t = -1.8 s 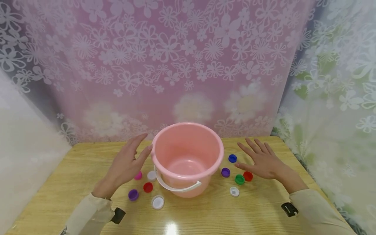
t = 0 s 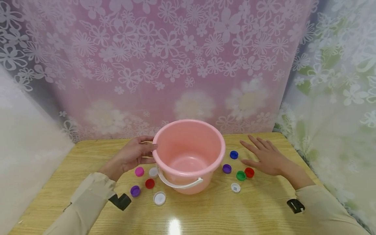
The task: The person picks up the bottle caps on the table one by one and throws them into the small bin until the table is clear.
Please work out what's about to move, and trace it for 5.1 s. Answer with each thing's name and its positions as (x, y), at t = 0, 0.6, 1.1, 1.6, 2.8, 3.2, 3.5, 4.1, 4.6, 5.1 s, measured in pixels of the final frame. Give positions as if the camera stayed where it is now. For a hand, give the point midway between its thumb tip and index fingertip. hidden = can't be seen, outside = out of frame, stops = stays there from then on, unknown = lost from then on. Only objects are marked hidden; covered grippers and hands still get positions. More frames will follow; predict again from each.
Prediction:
red bottle cap: (250, 172) (250, 172) (250, 172) (251, 172) (245, 133) (233, 118) (219, 121) (200, 134) (192, 141) (191, 144)
right hand: (245, 151) (250, 167) (250, 176) (250, 176) (246, 135) (235, 120) (221, 125) (201, 137) (193, 144) (191, 147)

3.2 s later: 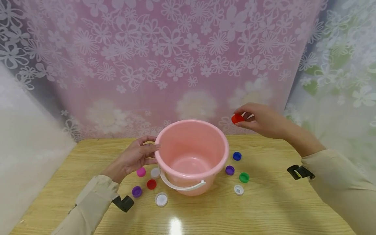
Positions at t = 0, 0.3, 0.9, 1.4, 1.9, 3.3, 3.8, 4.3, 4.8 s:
red bottle cap: (237, 119) (223, 123) (203, 135) (195, 142) (194, 145) (199, 170) stops
right hand: (239, 121) (225, 126) (204, 138) (196, 145) (194, 148) (205, 137) (221, 128) (246, 135) (255, 157)

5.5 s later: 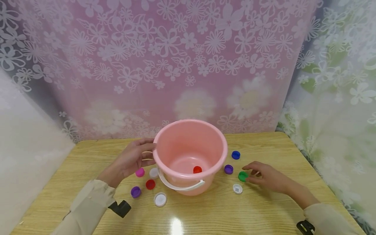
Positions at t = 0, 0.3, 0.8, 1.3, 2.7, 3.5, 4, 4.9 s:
green bottle cap: (243, 176) (243, 176) (244, 177) (246, 169) (219, 124) (195, 137) (191, 140) (191, 142)
right hand: (247, 173) (244, 177) (244, 178) (247, 168) (222, 125) (197, 139) (193, 141) (193, 141)

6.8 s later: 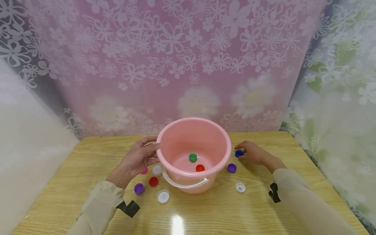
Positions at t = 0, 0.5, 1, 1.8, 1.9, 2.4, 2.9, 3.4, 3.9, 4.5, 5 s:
blue bottle cap: (239, 153) (239, 153) (239, 154) (244, 128) (242, 124) (219, 118) (206, 133) (205, 142) (205, 144) hidden hidden
right hand: (239, 153) (239, 154) (239, 154) (244, 128) (243, 124) (220, 119) (208, 134) (206, 145) (205, 147) (206, 141) (225, 126)

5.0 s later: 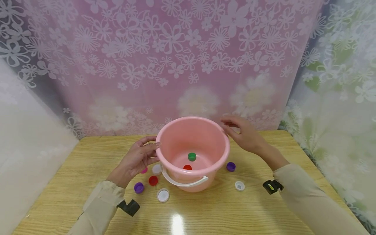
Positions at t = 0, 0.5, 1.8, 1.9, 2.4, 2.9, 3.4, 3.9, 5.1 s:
purple bottle cap: (231, 166) (231, 166) (232, 164) (233, 161) (239, 141) (231, 115) (204, 123) (185, 137) (183, 145)
right hand: (224, 125) (232, 150) (233, 163) (234, 161) (240, 141) (233, 116) (205, 125) (187, 139) (184, 148)

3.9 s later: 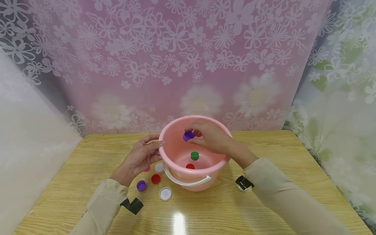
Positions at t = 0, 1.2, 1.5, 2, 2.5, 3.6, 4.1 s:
purple bottle cap: (189, 136) (186, 144) (182, 153) (186, 158) stops
right hand: (190, 138) (187, 147) (187, 147) (192, 137) (223, 131) (241, 181) (242, 185)

